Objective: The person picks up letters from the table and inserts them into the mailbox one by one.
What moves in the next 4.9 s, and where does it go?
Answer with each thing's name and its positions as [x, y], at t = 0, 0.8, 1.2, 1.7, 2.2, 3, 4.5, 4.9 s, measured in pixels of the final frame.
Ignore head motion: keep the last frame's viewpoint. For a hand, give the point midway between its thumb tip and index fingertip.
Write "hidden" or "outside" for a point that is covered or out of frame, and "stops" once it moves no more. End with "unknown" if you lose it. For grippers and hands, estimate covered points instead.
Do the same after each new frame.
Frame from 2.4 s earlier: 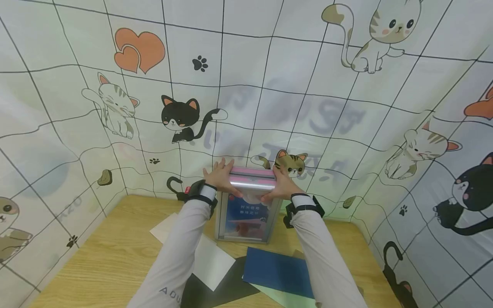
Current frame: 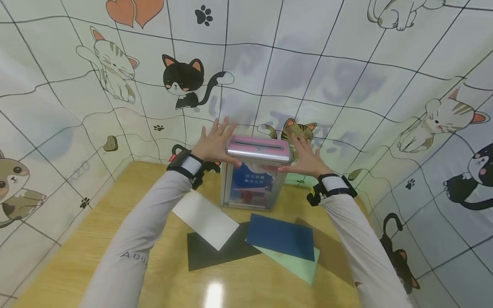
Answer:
dark blue envelope: [280, 237] [280, 237] [280, 237] [280, 237] [280, 237] [279, 233] [279, 228] [279, 224]
left hand: [241, 142] [234, 158] [237, 152] [247, 143] [245, 145] stops
right hand: [290, 152] [295, 184] [290, 199] [280, 222] [277, 229] [278, 230] [288, 213] [289, 208]

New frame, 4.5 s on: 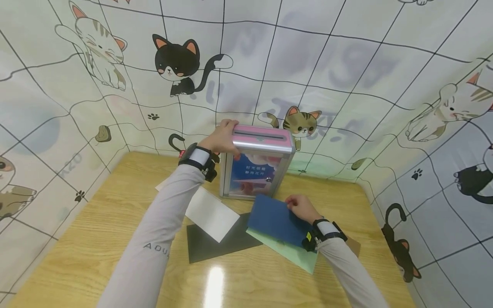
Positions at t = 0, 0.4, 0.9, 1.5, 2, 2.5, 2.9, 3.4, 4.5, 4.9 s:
dark blue envelope: [281, 222] [281, 218] [282, 216] [282, 213] [282, 208] [284, 199] [284, 193] [284, 182] [274, 164] [267, 160]
right hand: [290, 205] [291, 201] [292, 198] [293, 195] [293, 190] [293, 181] [294, 174] [293, 162] [295, 156] [292, 162]

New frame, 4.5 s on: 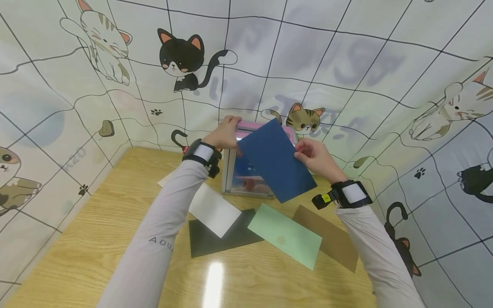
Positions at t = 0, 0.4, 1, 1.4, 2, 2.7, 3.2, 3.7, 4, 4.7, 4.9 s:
dark blue envelope: [277, 161] [271, 158] [264, 163] [267, 158] [274, 125] [283, 92] [278, 98] [272, 112] [267, 121] [260, 129] hidden
right hand: [298, 153] [295, 160] [283, 161] [285, 157] [294, 128] [299, 99] [296, 101] [293, 113] [289, 120] [282, 126] [284, 124]

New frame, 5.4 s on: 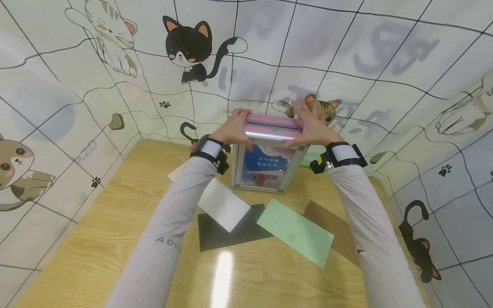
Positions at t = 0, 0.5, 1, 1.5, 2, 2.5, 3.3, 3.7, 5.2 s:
left hand: [255, 129] [254, 129] [256, 124] [228, 126] [215, 148] [211, 167] [211, 183] [212, 186] [214, 189]

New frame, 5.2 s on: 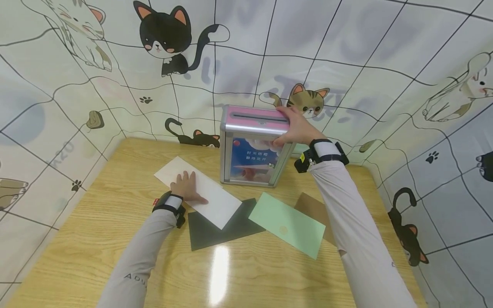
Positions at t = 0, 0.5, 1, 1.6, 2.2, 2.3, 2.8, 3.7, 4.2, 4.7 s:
white envelope: [206, 197] [206, 197] [206, 198] [206, 199] [207, 197] [209, 197] [217, 195] [233, 189] [233, 181] [232, 176]
left hand: [203, 187] [201, 184] [193, 180] [190, 174] [191, 176] [192, 177] [197, 175] [210, 167] [209, 164] [206, 158]

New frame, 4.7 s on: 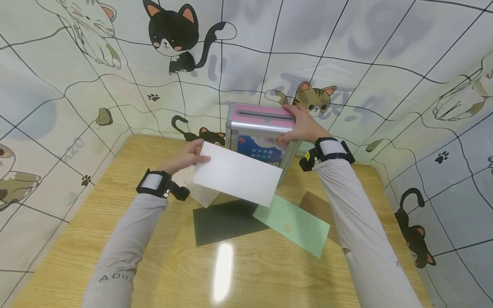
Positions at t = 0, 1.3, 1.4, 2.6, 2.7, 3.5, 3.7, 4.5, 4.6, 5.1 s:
white envelope: [237, 174] [235, 165] [236, 164] [248, 126] [250, 120] [249, 70] [250, 71] [250, 71] [251, 72] [258, 93]
left hand: [211, 156] [237, 133] [242, 134] [256, 92] [255, 82] [226, 35] [229, 37] [238, 36] [238, 37] [257, 56]

